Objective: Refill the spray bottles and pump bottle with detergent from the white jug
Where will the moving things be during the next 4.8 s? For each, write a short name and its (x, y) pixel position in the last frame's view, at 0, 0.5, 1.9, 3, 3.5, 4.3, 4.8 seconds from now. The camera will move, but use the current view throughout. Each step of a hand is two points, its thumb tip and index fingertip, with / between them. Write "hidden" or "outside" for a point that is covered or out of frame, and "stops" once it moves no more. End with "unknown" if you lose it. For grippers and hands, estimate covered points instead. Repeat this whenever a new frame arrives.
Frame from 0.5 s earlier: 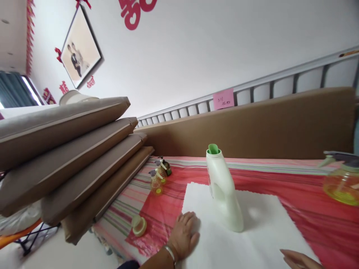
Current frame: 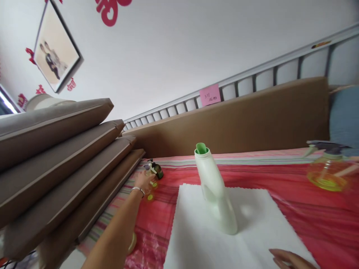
green spray bottle body: (149, 192) (138, 196) outside outside outside outside outside
grey and green spray trigger head: (142, 182) (142, 184) (231, 252) (238, 259) (231, 257) stops
left hand: (151, 173)/(148, 170) (148, 183)/(147, 182) (238, 261)/(225, 263) outside outside/(244, 262) outside/(238, 253) outside/(237, 251)

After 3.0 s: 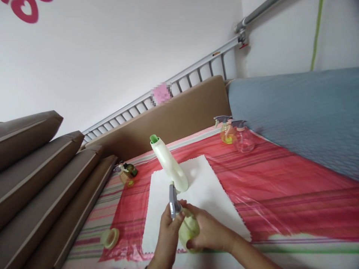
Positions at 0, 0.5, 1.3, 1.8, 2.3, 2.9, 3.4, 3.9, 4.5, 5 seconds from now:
green spray bottle body: (189, 232) (189, 225) (189, 222) (189, 221) (190, 221) (189, 221) (189, 217) (168, 216) (163, 221) hidden
grey and green spray trigger head: (173, 200) (170, 201) (170, 203) (170, 202) (171, 203) (166, 203) (121, 204) (147, 214) (147, 213) hidden
left hand: (183, 211)/(183, 202) (182, 208)/(179, 200) (182, 208)/(178, 198) (180, 210)/(177, 197) (183, 211)/(182, 201) (181, 207)/(176, 200) (136, 199)/(136, 203) (157, 209)/(159, 202) (158, 211)/(160, 204) unknown
right hand: (191, 249)/(178, 203) (191, 242)/(178, 201) stops

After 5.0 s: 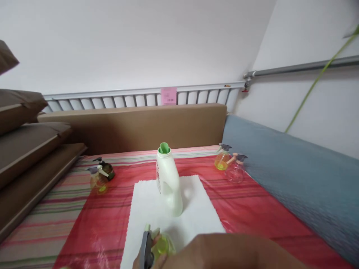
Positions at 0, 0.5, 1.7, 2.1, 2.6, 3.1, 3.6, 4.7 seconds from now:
white detergent jug: (169, 182) (169, 182) outside outside outside outside outside outside
grey and green spray trigger head: hidden hidden (149, 255) (150, 256) (152, 256) (154, 254) (154, 252) (154, 250)

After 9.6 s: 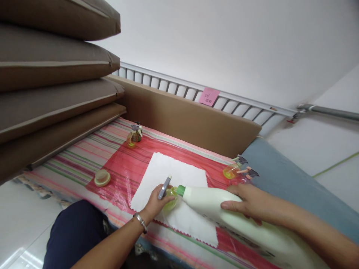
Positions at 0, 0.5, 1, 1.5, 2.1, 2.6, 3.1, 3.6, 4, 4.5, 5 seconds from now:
white detergent jug: (237, 217) (240, 224) (205, 168) (190, 156) stops
green spray bottle body: (170, 199) (169, 198) (169, 197) (170, 194) (170, 198) (169, 206) (169, 199) stops
grey and green spray trigger head: (164, 188) (162, 186) (160, 187) (161, 188) (162, 186) (163, 191) (201, 173) (208, 179) (181, 185) (180, 183) (177, 184)
right hand: (221, 204)/(228, 207) (242, 198)/(252, 214) (209, 164)/(211, 170) (188, 159)/(190, 161) (190, 177)/(190, 169) (167, 193)/(162, 190) (204, 172)/(203, 176) (212, 178)/(211, 182) (185, 187)/(184, 185) (184, 186)/(182, 185) (176, 186)/(179, 185)

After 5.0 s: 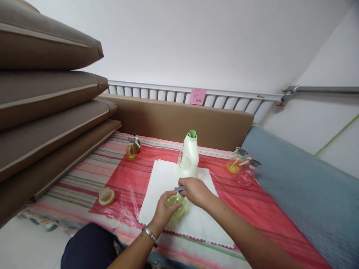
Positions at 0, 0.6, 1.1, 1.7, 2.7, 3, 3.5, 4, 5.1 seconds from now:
grey and green spray trigger head: (180, 189) (181, 188) (181, 188) (185, 195) (176, 192) (180, 185) (183, 186) (180, 189) (174, 184)
left hand: (180, 203)/(177, 194) (180, 204)/(177, 193) (180, 203)/(178, 193) (182, 198)/(181, 191) (182, 204)/(178, 194) (182, 205)/(178, 192) (184, 202)/(179, 190) (182, 197)/(181, 190) (182, 195)/(179, 189)
right hand: (179, 191)/(182, 190) (178, 190)/(182, 187) (178, 190)/(182, 187) (189, 190)/(177, 185) (180, 195)/(181, 194) (178, 191)/(181, 190) (176, 189)/(179, 190) (188, 195)/(185, 188) (170, 212)/(178, 190)

